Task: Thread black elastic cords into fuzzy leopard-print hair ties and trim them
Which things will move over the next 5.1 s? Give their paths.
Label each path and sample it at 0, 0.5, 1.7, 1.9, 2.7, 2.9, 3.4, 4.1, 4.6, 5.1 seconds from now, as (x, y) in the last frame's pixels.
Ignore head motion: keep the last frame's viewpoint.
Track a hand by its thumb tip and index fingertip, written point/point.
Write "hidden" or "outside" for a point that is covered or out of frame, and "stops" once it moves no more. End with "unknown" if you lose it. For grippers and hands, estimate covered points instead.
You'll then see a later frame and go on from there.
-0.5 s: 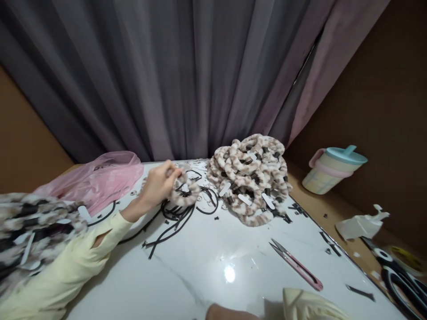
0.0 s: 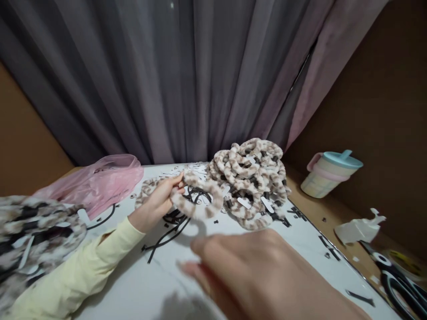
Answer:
fuzzy leopard-print hair tie: (197, 196) (175, 201) (179, 196) (182, 196) (179, 219) (180, 220) (184, 217) (187, 215) (177, 206) (179, 206)
black elastic cord: hidden hidden hidden (188, 227) (194, 192) (195, 192) (198, 188) (193, 195) (184, 184) (183, 184)
left hand: (190, 175)/(185, 181) (182, 171)/(176, 186) (182, 181)/(182, 190) (182, 182)/(182, 194) (191, 186)/(184, 197) (192, 187)/(183, 198) (196, 189)/(186, 200) (193, 189)/(187, 195) (184, 178)/(179, 185) (183, 177)/(179, 180)
right hand: (189, 274)/(200, 280) (180, 198)/(182, 208) (179, 203)/(180, 215) (184, 203)/(189, 219) (204, 186)/(199, 197) (204, 186)/(199, 197) (206, 188)/(199, 184) (196, 197)/(201, 202) (185, 193)/(183, 183) (185, 186)/(179, 184)

